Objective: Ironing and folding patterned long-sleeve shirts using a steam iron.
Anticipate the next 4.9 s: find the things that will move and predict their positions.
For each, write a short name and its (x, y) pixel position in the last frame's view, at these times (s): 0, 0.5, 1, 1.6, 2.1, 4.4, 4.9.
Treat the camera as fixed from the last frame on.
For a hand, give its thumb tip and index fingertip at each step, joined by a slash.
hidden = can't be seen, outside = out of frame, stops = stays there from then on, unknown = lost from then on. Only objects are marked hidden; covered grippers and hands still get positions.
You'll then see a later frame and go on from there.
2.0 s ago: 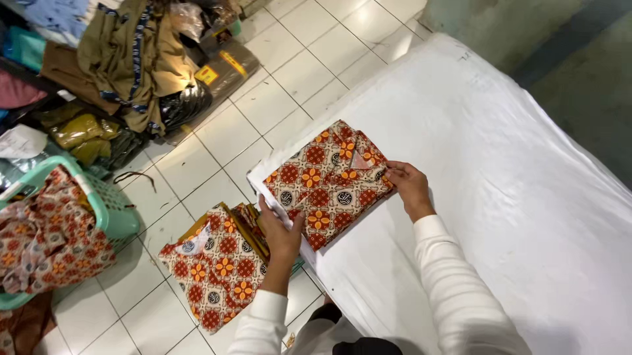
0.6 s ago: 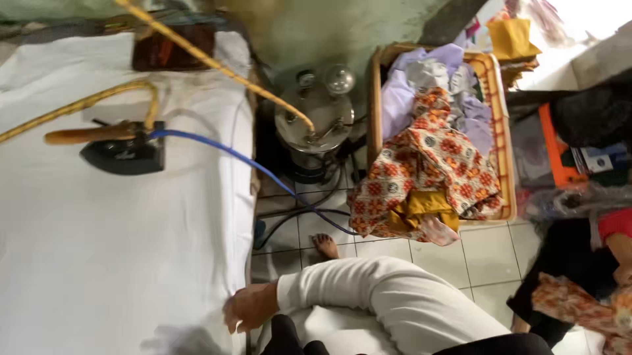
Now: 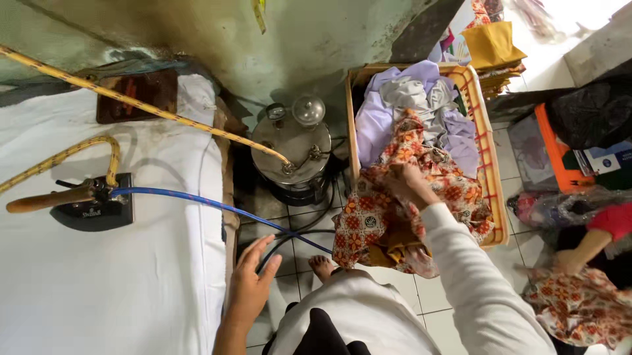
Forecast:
red and orange patterned long-sleeve shirt: (385, 197) (136, 327) outside outside outside hidden outside
left hand: (277, 257)/(273, 237) outside outside outside outside unknown
right hand: (392, 172)/(390, 175) outside/(122, 347) (172, 334)/(154, 352) outside (118, 347)/outside unknown

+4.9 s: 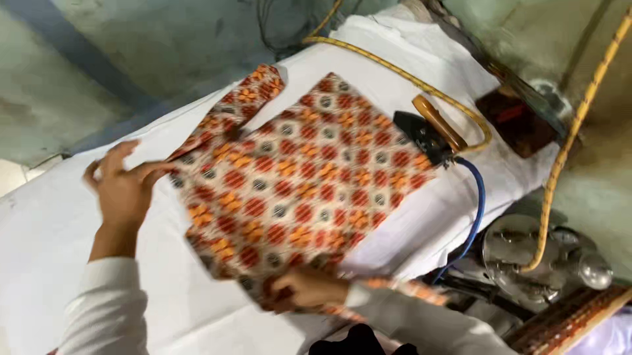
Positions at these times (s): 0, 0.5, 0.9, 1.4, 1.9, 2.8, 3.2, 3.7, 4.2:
red and orange patterned long-sleeve shirt: (296, 187) (268, 194) (263, 212) (272, 221) (288, 212) (274, 218) (279, 215) (273, 210) (272, 211)
left hand: (164, 169)/(168, 160) (242, 277)/(214, 257) (265, 323)/(216, 337) (239, 354)/outside (202, 263)/(181, 257) (143, 194)/(148, 209) (154, 186)/(144, 191) (217, 201)/(200, 189) (234, 245)/(207, 231)
right hand: (282, 305)/(270, 305) (394, 202)/(390, 187) (383, 207)/(394, 207) (396, 207)/(395, 184) (342, 188)/(340, 165) (303, 95)/(290, 85) (324, 113)/(325, 106) (315, 136)/(313, 117) (347, 180)/(350, 153)

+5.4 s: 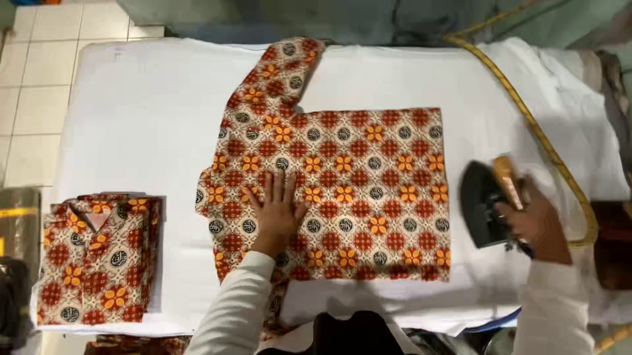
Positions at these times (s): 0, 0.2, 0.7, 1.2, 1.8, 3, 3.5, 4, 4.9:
black steam iron with wooden handle: (491, 202) (417, 192) (427, 125) (267, 143) (319, 173) (208, 183) (420, 227) (334, 236) (368, 240)
left hand: (308, 202)/(293, 173) (302, 191)/(291, 171) (231, 138)/(219, 125) (221, 131)/(212, 120) (209, 191)/(201, 184) (199, 219)/(199, 226) (214, 230)/(201, 223) (210, 253)/(203, 248) (224, 330)/(224, 339)
right hand: (494, 205)/(518, 179) (431, 196)/(436, 167) (441, 120)/(443, 113) (278, 142)/(272, 134) (324, 175)/(325, 163) (212, 173)/(217, 171) (438, 237)/(439, 219) (350, 239)/(343, 225) (374, 241)/(372, 232)

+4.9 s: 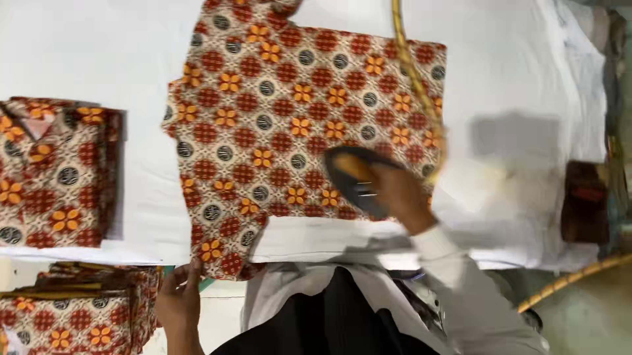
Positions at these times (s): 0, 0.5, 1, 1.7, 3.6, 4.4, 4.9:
red and orange patterned long-sleeve shirt: (301, 118) (301, 118) (301, 118) (301, 118) (317, 93) (314, 99) (311, 105)
black steam iron with wooden handle: (360, 179) (388, 210) (267, 199) (439, 147) (513, 153) stops
left hand: (199, 261)/(198, 270) (198, 271)/(185, 276) (199, 278)/(193, 281) (198, 249)/(179, 234) (154, 61)/(197, 76) (186, 161)/(174, 155) (187, 150)/(175, 156)
right hand: (367, 180)/(365, 172) (412, 224)/(399, 205) (272, 216)/(263, 203) (465, 156)/(467, 135) (442, 151)/(438, 153) (433, 171)/(440, 166) (401, 156)/(420, 137)

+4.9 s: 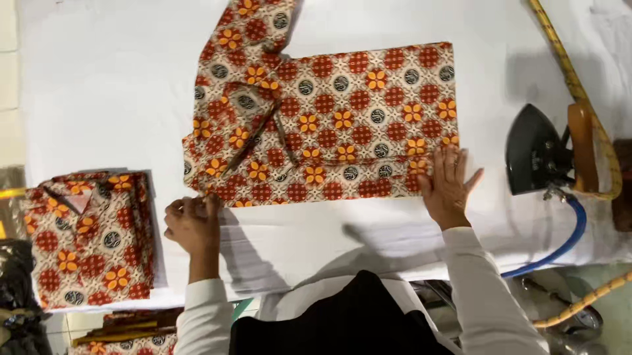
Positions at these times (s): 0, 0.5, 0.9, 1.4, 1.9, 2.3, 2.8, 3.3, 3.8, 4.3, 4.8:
red and orange patterned long-sleeve shirt: (321, 133) (312, 134) (294, 131) (301, 131) (306, 126) (295, 124) (297, 127) (312, 132) (322, 134) (325, 128) (333, 129)
left hand: (211, 198)/(201, 206) (269, 188)/(225, 174) (269, 192)/(233, 168) (277, 189)/(233, 161) (273, 162)/(243, 130) (282, 167)/(246, 129) (285, 168)/(250, 129) (225, 185)/(205, 165) (229, 175)/(227, 164) (332, 164)/(316, 127) (333, 170)/(317, 128)
right hand: (420, 173)/(439, 149) (277, 170)/(264, 162) (244, 67)/(249, 67) outside outside outside outside (395, 42)/(391, 16) (432, 156)/(427, 149) (421, 146)/(430, 134) (380, 153)/(401, 124)

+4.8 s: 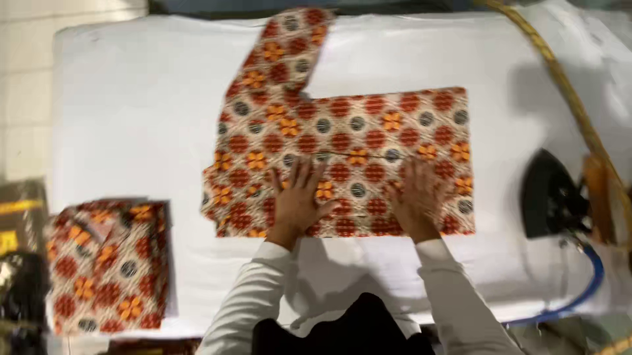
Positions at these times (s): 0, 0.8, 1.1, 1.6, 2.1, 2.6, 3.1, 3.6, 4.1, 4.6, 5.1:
red and orange patterned long-sleeve shirt: (341, 163) (317, 170) (321, 173) (324, 182) (313, 175) (326, 189) (338, 186) (331, 188) (336, 191) stops
left hand: (340, 204)/(325, 163) (205, 151)/(200, 147) (222, 140)/(218, 134) (212, 149)/(217, 143) (209, 147)/(218, 143) (222, 153)/(221, 148) (290, 170)/(272, 140) (277, 170)/(260, 142) (234, 174)/(238, 150) (231, 183)/(236, 153) (226, 180)/(235, 162)
right hand: (386, 188)/(407, 161) (423, 114)/(419, 105) (426, 102)/(417, 93) (446, 181)/(428, 168) (318, 63)/(333, 52) (315, 264)/(295, 246) (456, 182)/(451, 175) (419, 166)/(435, 141) (254, 335)/(240, 324) (417, 219)/(421, 212) (393, 226)/(400, 222)

